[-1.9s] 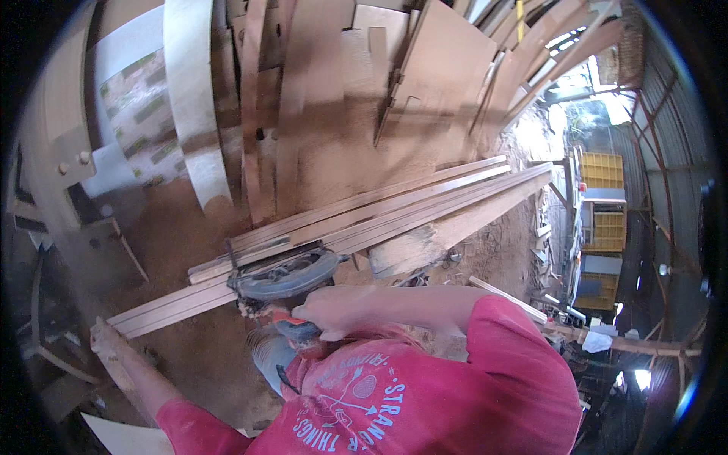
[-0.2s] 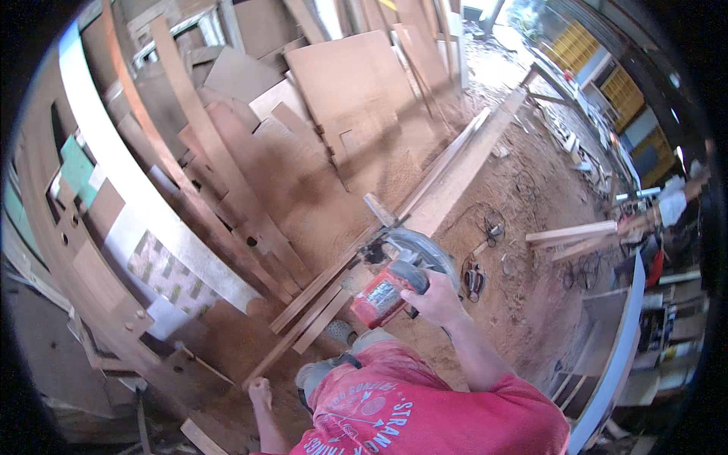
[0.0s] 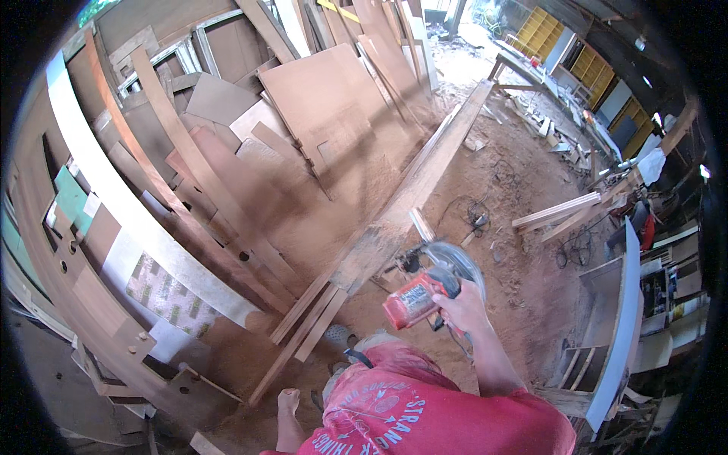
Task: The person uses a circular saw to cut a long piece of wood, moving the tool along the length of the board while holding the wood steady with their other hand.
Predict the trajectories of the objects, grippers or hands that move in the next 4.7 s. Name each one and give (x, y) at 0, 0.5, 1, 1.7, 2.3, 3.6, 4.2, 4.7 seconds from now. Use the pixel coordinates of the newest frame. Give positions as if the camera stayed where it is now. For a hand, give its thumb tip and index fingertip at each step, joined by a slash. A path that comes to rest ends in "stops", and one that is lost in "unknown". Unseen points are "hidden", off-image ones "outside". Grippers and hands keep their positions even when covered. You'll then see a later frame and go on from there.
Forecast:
red and grey circular saw: (438, 284) (472, 327) (431, 260) (394, 215) (427, 216) (409, 224) (403, 219) (428, 260)
long wooden board with lengthwise saw cuts: (324, 298) (324, 298) (324, 298) (324, 298) (324, 298) (345, 233) (357, 232) (362, 221)
left hand: (296, 389)/(297, 391) (301, 407)/(302, 408) (310, 396)/(305, 397) (350, 419)/(352, 421) (296, 375)/(292, 373) (269, 374)/(264, 369) (272, 370)/(277, 372) (270, 359)/(268, 364)
right hand: (436, 300)/(438, 291) (471, 332)/(476, 323) (430, 270)/(434, 260) (395, 256)/(386, 243) (425, 253)/(428, 227) (380, 262)/(382, 242) (379, 256)/(379, 236) (412, 272)/(418, 266)

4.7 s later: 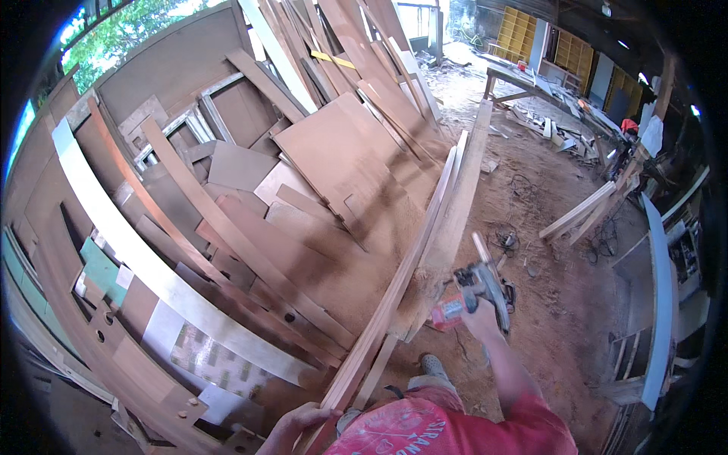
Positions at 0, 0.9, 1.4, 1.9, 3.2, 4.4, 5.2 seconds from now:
red and grey circular saw: (475, 296) (483, 392) (487, 402) (502, 377) (511, 373) (546, 331) (504, 205)
long wooden board with lengthwise saw cuts: (407, 271) (404, 278) (396, 280) (423, 249) (442, 242) (451, 217) (447, 200)
left hand: (340, 414)/(335, 418) (351, 414)/(333, 423) (343, 415)/(331, 415) (364, 394)/(358, 391) (413, 336)/(390, 307) (417, 312)/(397, 292) (432, 283)/(409, 269)
right hand: (463, 310)/(467, 303) (468, 388)/(475, 390) (472, 399)/(478, 400) (478, 385)/(489, 383) (492, 386)/(496, 382) (534, 337)/(537, 339) (512, 209)/(510, 208)

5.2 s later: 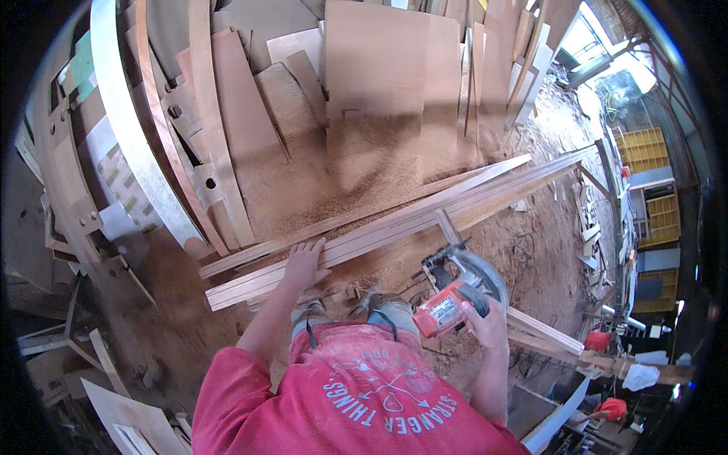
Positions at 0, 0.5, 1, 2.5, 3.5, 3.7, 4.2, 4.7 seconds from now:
red and grey circular saw: (464, 291) (444, 219) (434, 226) (415, 236) (375, 254) (365, 258) (332, 270) (293, 286)
long wooden board with lengthwise saw cuts: (421, 215) (482, 191) (466, 202) (454, 207) (416, 229) (417, 229) (395, 237) (365, 249)
left hand: (329, 274)/(321, 240) (347, 262)/(321, 254) (386, 249)/(388, 250) (224, 298)/(209, 308) (218, 305)/(209, 302) stops
right hand: (465, 306)/(467, 300) (458, 249)/(453, 233) (453, 263)/(448, 246) (436, 264)/(434, 247) (403, 278)/(399, 261) (395, 281)/(389, 264) (369, 286)/(357, 278) (332, 303)/(321, 293)

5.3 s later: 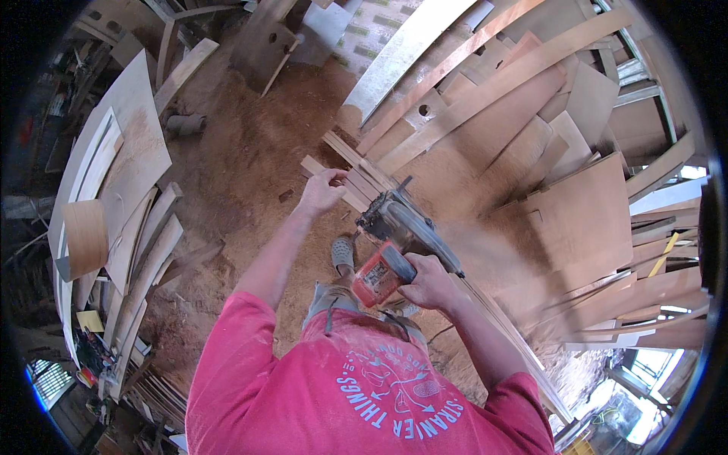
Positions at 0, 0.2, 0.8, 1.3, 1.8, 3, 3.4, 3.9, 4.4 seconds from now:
red and grey circular saw: (397, 242) (386, 232) (359, 205) (366, 207) (368, 206) (339, 184) (312, 160) (489, 261) (487, 423)
long wooden board with lengthwise saw cuts: (472, 298) (469, 294) (451, 279) (463, 285) (474, 288) (447, 270) (443, 267) (487, 317) (535, 367)
left hand: (341, 189)/(344, 174) (341, 186)/(344, 175) (331, 169)/(340, 170) (335, 166)/(334, 171) (294, 285)/(292, 284) (415, 293)/(431, 265) (414, 293)/(430, 263) (418, 280)/(432, 266) (424, 262)/(427, 254)
right hand: (402, 288)/(406, 271) (391, 277)/(394, 260) (355, 245)/(362, 231) (326, 236)/(348, 225) (321, 232)/(339, 222) (294, 205)/(308, 184) (275, 183)/(290, 175) (472, 302)/(484, 287) (481, 427)/(476, 426)

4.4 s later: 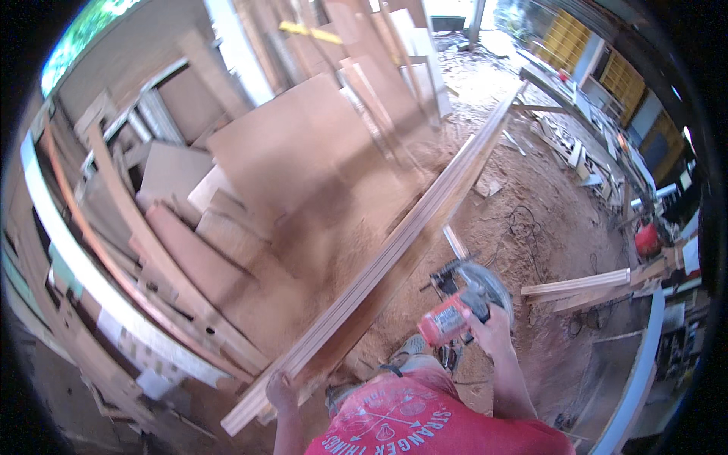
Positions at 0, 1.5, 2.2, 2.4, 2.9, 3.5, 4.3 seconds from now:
red and grey circular saw: (469, 301) (560, 210) (564, 177) (565, 175) (563, 164) (560, 154) (559, 145)
long wooden board with lengthwise saw cuts: (409, 227) (476, 147) (480, 147) (486, 135) (489, 133) (532, 129) (510, 44)
left hand: (295, 379)/(290, 375) (450, 183)/(434, 182) (453, 189)/(445, 185) (464, 175)/(455, 173) (468, 164)/(456, 168) (520, 154)/(510, 165) outside
right hand: (469, 317)/(475, 312) (550, 218)/(557, 227) (563, 183)/(564, 186) (563, 179)/(565, 185) (561, 168)/(564, 174) (561, 157)/(562, 160) (558, 148)/(554, 148)

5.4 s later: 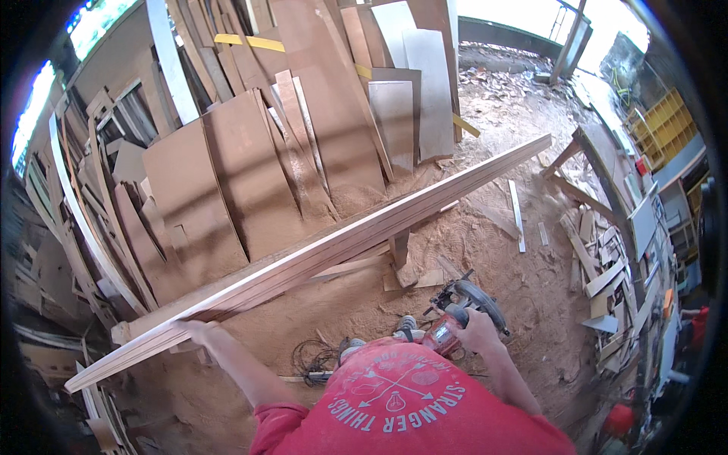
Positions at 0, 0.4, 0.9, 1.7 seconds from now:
red and grey circular saw: (464, 314) (465, 303) (426, 283) (419, 295)
long wooden board with lengthwise saw cuts: (279, 276) (269, 275) (240, 278) (309, 281)
left hand: (170, 318)/(191, 320) (219, 286)/(230, 298) (228, 270)/(237, 282) (223, 293)/(227, 308)
right hand: (450, 326)/(462, 319) (455, 316)/(458, 306) (420, 294)/(419, 277) (406, 308)/(421, 305)

